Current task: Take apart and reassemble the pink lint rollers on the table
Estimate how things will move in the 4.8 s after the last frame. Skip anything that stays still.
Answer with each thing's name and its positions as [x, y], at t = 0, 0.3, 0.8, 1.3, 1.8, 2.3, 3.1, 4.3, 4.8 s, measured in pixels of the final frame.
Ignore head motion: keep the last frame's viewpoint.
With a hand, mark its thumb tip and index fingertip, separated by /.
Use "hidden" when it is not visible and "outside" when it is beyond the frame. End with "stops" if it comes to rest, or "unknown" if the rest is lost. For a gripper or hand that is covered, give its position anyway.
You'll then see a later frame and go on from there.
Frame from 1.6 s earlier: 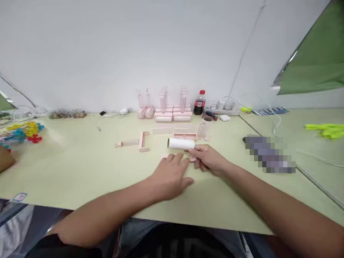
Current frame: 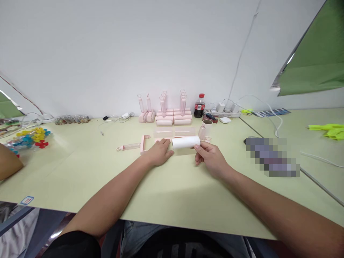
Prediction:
white lint roll: [186, 143] [181, 149] [182, 146] [146, 127] stops
pink roller frame: [144, 143] [144, 143] [144, 143] [144, 143] [144, 143] [144, 143] [137, 143] [184, 165] [188, 166]
left hand: [174, 152]/[173, 144] [158, 143]/[161, 136] [177, 153]/[175, 145] [149, 123]/[144, 122] [154, 121]/[150, 117] [165, 135]/[167, 134] [132, 147]/[129, 147] [180, 169]/[184, 166] [183, 169]/[184, 169]
right hand: [193, 145]/[191, 148] [189, 151]/[191, 155] [190, 148]/[187, 152] [184, 158]/[181, 151] [183, 160]/[180, 153] [183, 160]/[180, 154] [183, 161]/[181, 157] [187, 170]/[182, 172] [186, 165]/[186, 175]

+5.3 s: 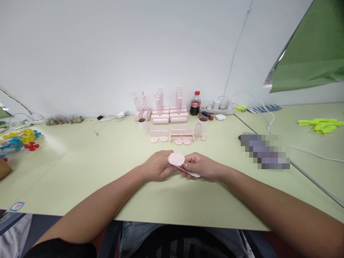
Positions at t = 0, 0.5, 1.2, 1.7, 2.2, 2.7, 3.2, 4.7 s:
pink roller frame: [183, 166] [184, 171] [182, 169] [180, 167] [179, 167] [178, 168] [175, 168] [153, 135]
clear roller handle: hidden hidden hidden hidden hidden hidden [177, 158] [138, 136]
left hand: [178, 168]/[179, 169] [177, 174]/[184, 167] [176, 171]/[183, 167] [177, 170]/[184, 165] [177, 170]/[183, 165] [177, 170]/[185, 163] [177, 166]/[180, 156] [146, 138]/[143, 142]
right hand: [181, 163]/[183, 174] [182, 172]/[185, 183] [182, 170]/[189, 178] [180, 169]/[187, 176] [179, 168]/[181, 177] [180, 169]/[181, 177] [178, 169]/[179, 174] [148, 167]/[151, 149]

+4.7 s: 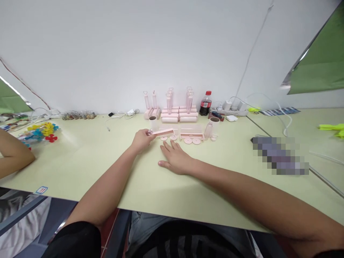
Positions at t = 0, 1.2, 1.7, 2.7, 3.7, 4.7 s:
clear roller handle: [149, 133] [154, 129] [168, 136] [147, 128] [148, 129] hidden
small pink hanging loop: hidden hidden [178, 146] [170, 140] [155, 132] [155, 135]
left hand: [155, 136]/[152, 139] [159, 125]/[158, 130] [177, 140]/[174, 145] [152, 133]/[149, 136] [151, 136]/[150, 136] [164, 108]/[167, 98]
right hand: [157, 163]/[160, 147] [155, 154]/[159, 137] [176, 149]/[179, 156] [169, 142]/[171, 144] [156, 132]/[159, 133] [179, 163]/[176, 165]

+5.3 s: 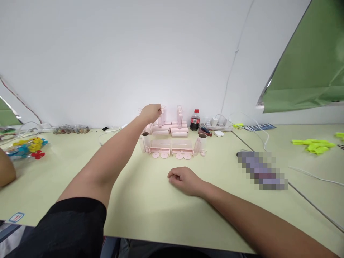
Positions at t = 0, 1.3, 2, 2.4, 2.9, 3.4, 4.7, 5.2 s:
pink roller frame: [161, 128] [174, 155] [156, 142] [157, 143] [173, 155] [174, 169] [171, 175] [152, 175]
clear roller handle: [161, 118] [164, 158] hidden hidden hidden hidden hidden [131, 168]
translucent roller cover: [161, 133] [181, 157] [186, 154] [184, 161] stops
white lint roll: hidden [179, 156] [162, 141] [163, 143] [181, 158] [182, 170] [186, 165] [183, 164]
round pink end cap: hidden hidden hidden hidden hidden hidden [186, 157] [179, 159]
left hand: [159, 112]/[160, 114] [170, 162]/[172, 157] [154, 149]/[154, 145] [156, 150]/[155, 145] [170, 162]/[172, 157] [176, 170]/[179, 164] [166, 161]/[172, 162] [159, 156]/[160, 156]
right hand: [172, 180]/[170, 182] [183, 166]/[182, 156] [192, 160]/[191, 149] [192, 166]/[189, 156] [183, 170]/[182, 152] [177, 178]/[177, 168] [179, 175]/[180, 166] [180, 174]/[178, 164]

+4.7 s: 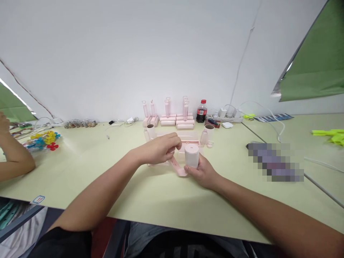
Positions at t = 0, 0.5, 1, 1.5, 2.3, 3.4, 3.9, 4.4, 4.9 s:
pink roller frame: [177, 166] [157, 166] hidden hidden hidden [160, 171] stops
white lint roll: [192, 156] [188, 156] [186, 162] [186, 163] [187, 158] [178, 148] [181, 149] [180, 149] [175, 144]
round pink end cap: [192, 148] [185, 151] [176, 158] [174, 161] [171, 155] hidden [175, 170] stops
left hand: [172, 152]/[177, 153] [164, 147]/[166, 148] [175, 162]/[179, 155] [173, 166]/[176, 160] [171, 160]/[174, 152] [170, 145]/[168, 146] [174, 149]/[171, 149] [173, 148]/[171, 149] [169, 144]/[166, 145]
right hand: [185, 166]/[185, 157] [186, 166]/[184, 156] [186, 172]/[180, 163] [190, 172]/[183, 164] [188, 167]/[184, 158] [192, 154]/[184, 151] [192, 152]/[185, 149] [191, 155]/[184, 148] [191, 159]/[188, 152]

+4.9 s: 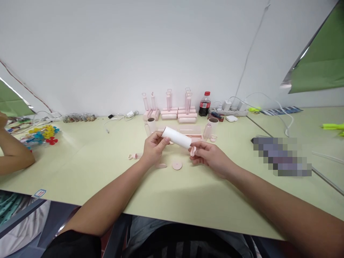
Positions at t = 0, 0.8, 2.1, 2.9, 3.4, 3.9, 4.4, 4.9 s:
pink roller frame: [161, 166] [161, 166] [159, 160] [188, 165] [188, 166] [184, 161] [193, 155] [194, 150]
clear roller handle: [139, 156] [139, 156] hidden hidden hidden hidden [174, 152] [175, 151]
white lint roll: [177, 138] [202, 139] [218, 140] stops
round pink end cap: [193, 151] [199, 160] stops
left hand: [170, 138]/[167, 139] [191, 152]/[186, 141] [159, 145]/[162, 145] [186, 169]/[186, 165] [190, 174]/[193, 173] [184, 166]/[177, 163] [182, 160]/[185, 159] [178, 156]/[179, 155]
right hand: [193, 153]/[190, 147] [205, 143]/[210, 134] [209, 138]/[215, 142] [185, 164]/[184, 172] [186, 167]/[190, 176] [187, 162]/[193, 169] [195, 156]/[196, 157] [187, 196]/[184, 185]

